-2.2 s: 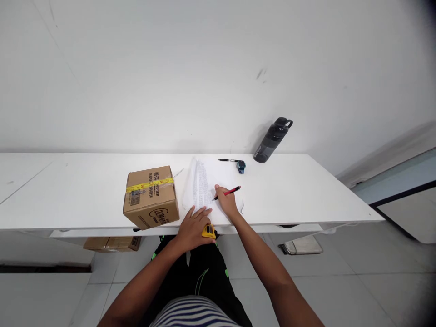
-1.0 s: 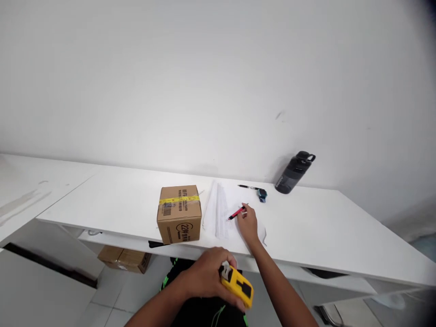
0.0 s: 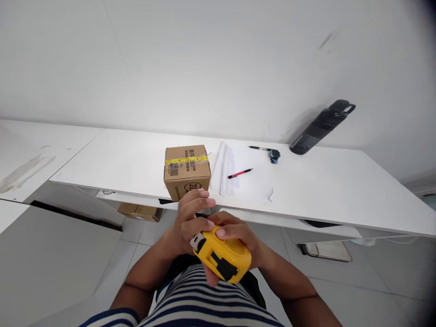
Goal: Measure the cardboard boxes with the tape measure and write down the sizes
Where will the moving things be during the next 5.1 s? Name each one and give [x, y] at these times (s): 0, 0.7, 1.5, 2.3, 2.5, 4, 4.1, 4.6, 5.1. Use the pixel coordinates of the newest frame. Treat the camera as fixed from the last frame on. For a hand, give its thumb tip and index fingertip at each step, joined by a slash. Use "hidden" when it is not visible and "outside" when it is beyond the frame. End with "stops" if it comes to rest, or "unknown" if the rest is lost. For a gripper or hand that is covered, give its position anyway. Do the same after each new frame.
small cardboard box with yellow tape: [187, 170] [187, 170] [187, 170] [187, 170] [187, 170] [188, 175] [188, 175] [188, 175] [181, 181]
yellow tape measure: [222, 254] [227, 232] [246, 172] [237, 150] [239, 149] [221, 152] [220, 152] [219, 151] [238, 160]
left hand: [219, 236]/[206, 217] [207, 227]/[201, 215] [160, 163]/[155, 166] [157, 131]/[179, 146] [162, 136]/[180, 158] [172, 135]/[180, 156] [172, 135]/[180, 156] [172, 135]/[180, 155] [143, 163]/[165, 161]
right hand: [215, 269]/[217, 237] [229, 222]/[215, 226] [243, 185]/[233, 171] [241, 162]/[231, 154] [243, 163]/[233, 154] [223, 167]/[213, 156] [223, 166]/[213, 157] [222, 166]/[213, 156] [233, 177]/[225, 160]

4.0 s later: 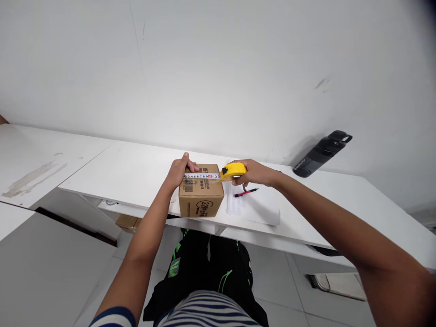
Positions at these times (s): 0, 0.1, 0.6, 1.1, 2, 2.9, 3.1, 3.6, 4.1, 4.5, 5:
small cardboard box with yellow tape: [201, 190] [201, 190] [201, 190] [196, 197] [200, 199] [201, 199] [198, 207] [209, 238] [200, 184] [193, 195] [193, 195]
yellow tape measure: [234, 171] [233, 171] [232, 170] [253, 180] [242, 192] [241, 191] [251, 185] [254, 206] [246, 187] [229, 188] [221, 187]
left hand: [189, 152]/[194, 172] [189, 152]/[194, 172] [189, 152]/[194, 171] [162, 176]/[180, 175] [187, 197]/[179, 183] [186, 196]/[178, 184] [183, 214]/[172, 198] [170, 214]/[185, 216] [182, 164]/[192, 170] [158, 171]/[174, 170] [173, 187]/[171, 176]
right hand: [236, 185]/[225, 174] [235, 184]/[225, 174] [235, 184]/[225, 174] [247, 196]/[238, 179] [237, 206]/[233, 189] [236, 205]/[230, 188] [245, 200]/[241, 181] [251, 223]/[239, 202] [241, 200]/[234, 182] [226, 200]/[221, 186] [217, 201]/[212, 186]

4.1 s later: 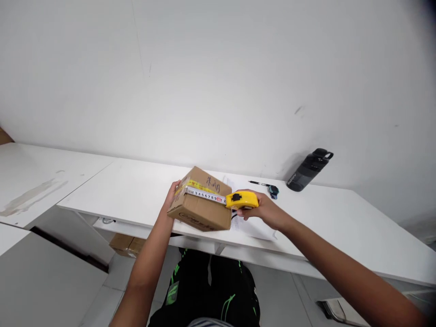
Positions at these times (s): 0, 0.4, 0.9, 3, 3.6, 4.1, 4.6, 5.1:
small cardboard box with yellow tape: [200, 199] [194, 210] [194, 210] [195, 205] [194, 206] [191, 206] [192, 205] [195, 203]
yellow tape measure: [243, 201] [227, 202] [220, 201] [233, 204] [229, 204] [226, 208] [221, 215] [219, 201]
left hand: [183, 179]/[193, 186] [161, 186]/[176, 185] [175, 202]/[173, 191] unknown
right hand: [239, 213]/[232, 197] [225, 214]/[220, 201] [216, 215]/[212, 200] [229, 217]/[226, 203] [226, 217]/[223, 205] [225, 218]/[220, 203] [232, 219]/[215, 204] [217, 208]/[216, 191]

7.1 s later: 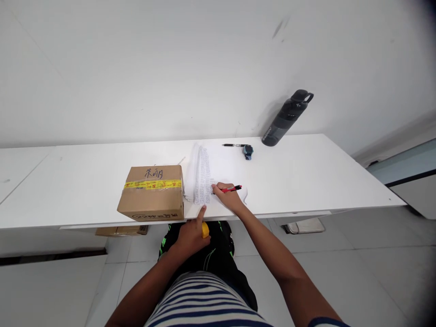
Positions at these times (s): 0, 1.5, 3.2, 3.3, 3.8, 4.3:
yellow tape measure: [205, 230] [205, 230] [166, 269] [165, 276] [189, 217] [191, 185]
red and black pen: [229, 190] [230, 189] [209, 197] stops
left hand: [208, 237]/[201, 207] [208, 238]/[201, 206] [119, 280]/[161, 226] [136, 270]/[164, 231] [106, 229]/[116, 206] [125, 187]/[121, 197]
right hand: [212, 185]/[223, 194] [215, 185]/[223, 195] [168, 265]/[164, 259] [166, 270]/[160, 257] [185, 230]/[192, 198] [192, 192]/[196, 172]

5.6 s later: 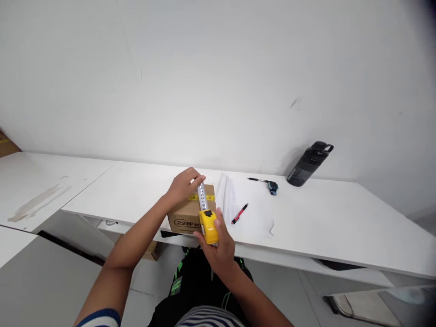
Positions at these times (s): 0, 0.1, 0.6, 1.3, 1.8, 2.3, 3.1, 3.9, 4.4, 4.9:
small cardboard box with yellow tape: [189, 211] [189, 211] [175, 217] [182, 219] [187, 217] [191, 218] [198, 208] stops
yellow tape measure: [209, 226] [224, 224] [223, 210] [165, 190] [186, 184] [185, 186] [238, 211] [227, 210] [227, 215] [227, 217]
left hand: [206, 178]/[204, 185] [216, 189]/[217, 194] [166, 228]/[155, 206] [177, 224]/[166, 206] [159, 221]/[164, 218] [183, 202]/[178, 185] [183, 199]/[182, 186] [185, 197]/[185, 183] [185, 197]/[185, 183] [183, 196]/[177, 182]
right hand: [200, 233]/[217, 221] [213, 229]/[236, 218] [213, 212]/[227, 196] [163, 198]/[166, 185] [178, 193]/[182, 180] [181, 193]/[185, 181] [229, 214]/[238, 202] [218, 212]/[229, 202] [218, 216]/[230, 205] [217, 219]/[232, 209]

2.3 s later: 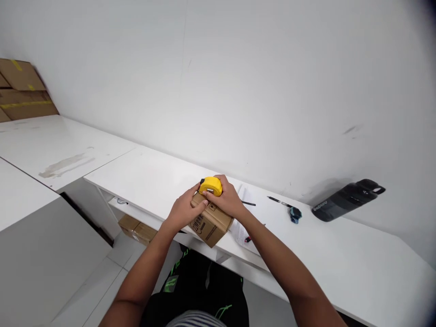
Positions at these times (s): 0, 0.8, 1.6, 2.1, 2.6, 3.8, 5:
small cardboard box with yellow tape: [211, 221] [217, 212] [216, 209] [216, 210] [213, 209] [209, 202] [209, 202]
yellow tape measure: [211, 186] [264, 228] [250, 223] [250, 228] [250, 230] [249, 278] [248, 268]
red and black pen: [251, 237] [251, 237] [251, 237] [251, 237] [251, 237] [256, 228] [279, 244]
left hand: [205, 202]/[201, 183] [205, 199]/[204, 185] [207, 197]/[208, 182] [207, 197]/[208, 182] [205, 196]/[200, 179] [257, 296]/[248, 274] [254, 281]/[247, 260]
right hand: [205, 192]/[210, 181] [254, 229]/[266, 218] [242, 223]/[255, 216] [241, 227]/[256, 219] [239, 230]/[258, 224] [277, 231]/[271, 223] [265, 232]/[272, 244]

